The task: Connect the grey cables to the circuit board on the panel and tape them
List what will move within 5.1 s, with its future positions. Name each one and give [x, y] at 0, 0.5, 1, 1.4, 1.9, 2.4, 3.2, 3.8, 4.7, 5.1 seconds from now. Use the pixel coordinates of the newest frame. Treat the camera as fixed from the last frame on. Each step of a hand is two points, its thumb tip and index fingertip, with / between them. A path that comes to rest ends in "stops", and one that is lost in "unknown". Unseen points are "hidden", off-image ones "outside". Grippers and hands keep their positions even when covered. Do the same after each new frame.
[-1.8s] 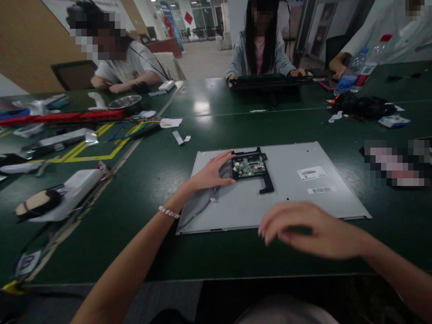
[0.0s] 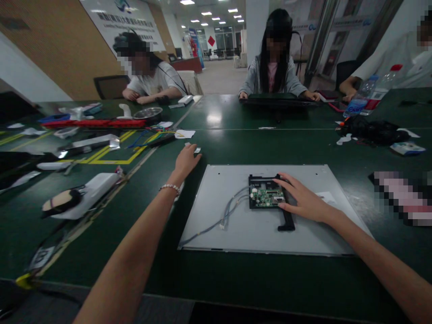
long white tape strip: [187, 146] [189, 147] [201, 153] [228, 168] [226, 172] [226, 173] [232, 175] stops
short white tape piece: [198, 150] [199, 150] [206, 156] [235, 173] [235, 178] [236, 183] [265, 166] [276, 176] [273, 176] [274, 178]
left hand: [200, 155]/[198, 147] [194, 153]/[194, 156] [202, 158]/[204, 160] [226, 175]/[229, 174] [230, 182]/[232, 184] [233, 184]/[236, 182] [261, 168]/[262, 166] [270, 179]/[270, 182] [273, 170]/[274, 168] [230, 158]/[234, 153]
right hand: [280, 206]/[274, 180] [281, 206]/[274, 181] [281, 207]/[274, 182] [282, 207]/[275, 183] [283, 208]/[275, 182] [286, 202]/[278, 180] [286, 209]/[275, 202] stops

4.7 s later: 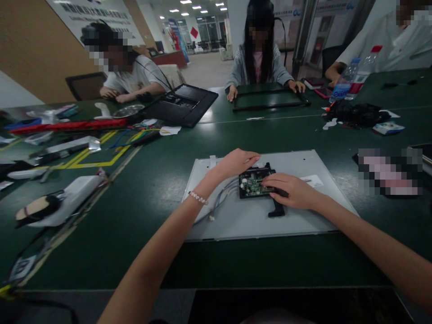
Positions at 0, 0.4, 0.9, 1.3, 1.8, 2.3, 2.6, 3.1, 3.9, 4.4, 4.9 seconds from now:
long white tape strip: [213, 162] [213, 162] [210, 167] [215, 170] [222, 197] [221, 199] [220, 199] [224, 200] [230, 205] [227, 202] [226, 199]
left hand: [258, 159]/[260, 158] [215, 151]/[220, 146] [208, 157]/[213, 159] [210, 156]/[213, 157] [218, 188]/[218, 189] [221, 192]/[221, 192] [219, 193]/[220, 192] [217, 195]/[222, 196] [227, 203]/[222, 195] [225, 205]/[220, 197] [211, 176]/[207, 179]
right hand: [273, 196]/[260, 188] [273, 197]/[260, 188] [273, 197]/[260, 188] [272, 193]/[261, 186] [254, 209]/[237, 195] [234, 209]/[229, 209] [233, 211]/[228, 210] [227, 230]/[224, 213] [228, 253]/[229, 219] [258, 204]/[249, 190] [326, 171]/[328, 172]

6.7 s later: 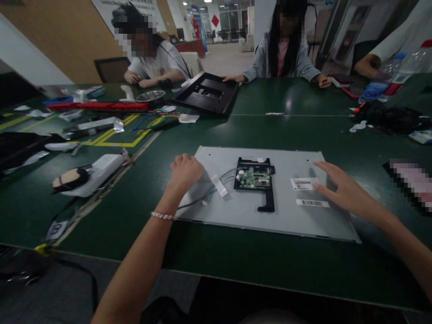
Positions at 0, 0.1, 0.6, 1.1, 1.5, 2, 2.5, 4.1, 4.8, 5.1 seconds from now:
grey metal display panel: [262, 191] [258, 191] [244, 187] [213, 179] [199, 173] [197, 172] [198, 171] stops
green circuit board in black bracket: [253, 176] [250, 177] [235, 173] [203, 167] [193, 163] [189, 161] [190, 158] [192, 152] stops
grey cable bundle: [207, 193] [205, 193] [169, 200] [157, 183] [144, 176] [142, 174] [146, 172] [155, 159] stops
long white tape strip: [219, 185] [216, 186] [196, 180] [174, 173] [161, 168] [158, 167] [160, 164] [157, 156] [194, 130] [195, 130]
short white tape piece: [261, 160] [258, 160] [246, 158] hidden hidden hidden hidden hidden [199, 134] [199, 135]
left hand: [198, 165]/[194, 163] [193, 162]/[190, 162] [218, 157]/[219, 150] [236, 169]/[242, 164] [237, 171]/[244, 166] [211, 158]/[209, 149] [207, 156]/[204, 152] [155, 150]/[158, 147] [195, 136]/[201, 133] [191, 136]/[196, 132]
right hand: [314, 186]/[314, 165] [307, 193]/[307, 170] [286, 193]/[281, 176] [250, 184]/[250, 168] [236, 179]/[237, 165] [228, 176]/[231, 161] stops

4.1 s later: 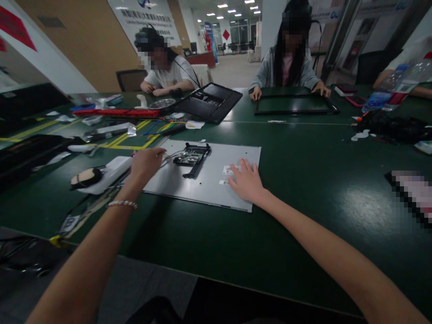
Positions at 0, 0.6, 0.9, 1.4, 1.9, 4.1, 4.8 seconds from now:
grey metal display panel: [199, 173] [199, 173] [199, 173] [199, 173] [199, 173] [267, 201] [276, 201]
green circuit board in black bracket: [191, 156] [191, 156] [191, 156] [191, 156] [191, 156] [247, 176] [262, 177]
grey cable bundle: [167, 159] [167, 159] [167, 159] [167, 159] [167, 159] [208, 191] [220, 194]
long white tape strip: [164, 159] [199, 135] [200, 136] [197, 137] stops
left hand: [163, 153]/[165, 150] [200, 141]/[205, 138] [196, 141]/[201, 137] [207, 143]/[207, 140] [207, 145]/[208, 143] [214, 166]/[202, 167] [222, 173]/[208, 172]

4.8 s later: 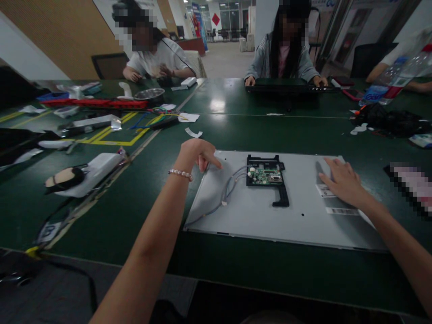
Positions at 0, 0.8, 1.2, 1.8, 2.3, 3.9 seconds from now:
green circuit board in black bracket: [265, 173] [267, 172] [267, 172] [267, 172] [267, 172] [278, 178]
grey cable bundle: [225, 193] [232, 194] [235, 197] stops
left hand: [222, 169]/[207, 169] [230, 161]/[212, 166] stops
right hand: [321, 175]/[324, 159] [332, 169]/[333, 155] [331, 176]/[330, 163] [330, 176]/[331, 163] [328, 177]/[331, 164] [298, 193]/[288, 173]

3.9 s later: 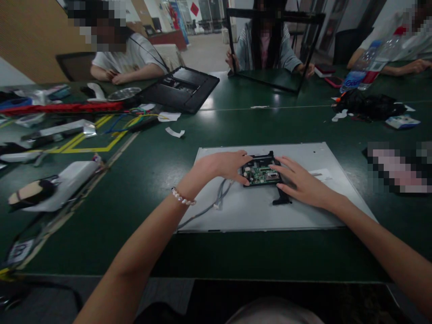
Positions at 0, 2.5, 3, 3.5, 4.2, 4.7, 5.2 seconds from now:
long white tape strip: [173, 132] [173, 132] [173, 132] [168, 130] [205, 140] [239, 149] [238, 150]
short white tape piece: [182, 133] [182, 133] hidden hidden hidden [243, 149] [247, 150]
right hand: [281, 185]/[270, 167] [278, 190]/[267, 176] [278, 190]/[266, 176] [278, 190]/[266, 176] [278, 188]/[266, 176] [279, 176]/[268, 164] [240, 151]/[235, 150]

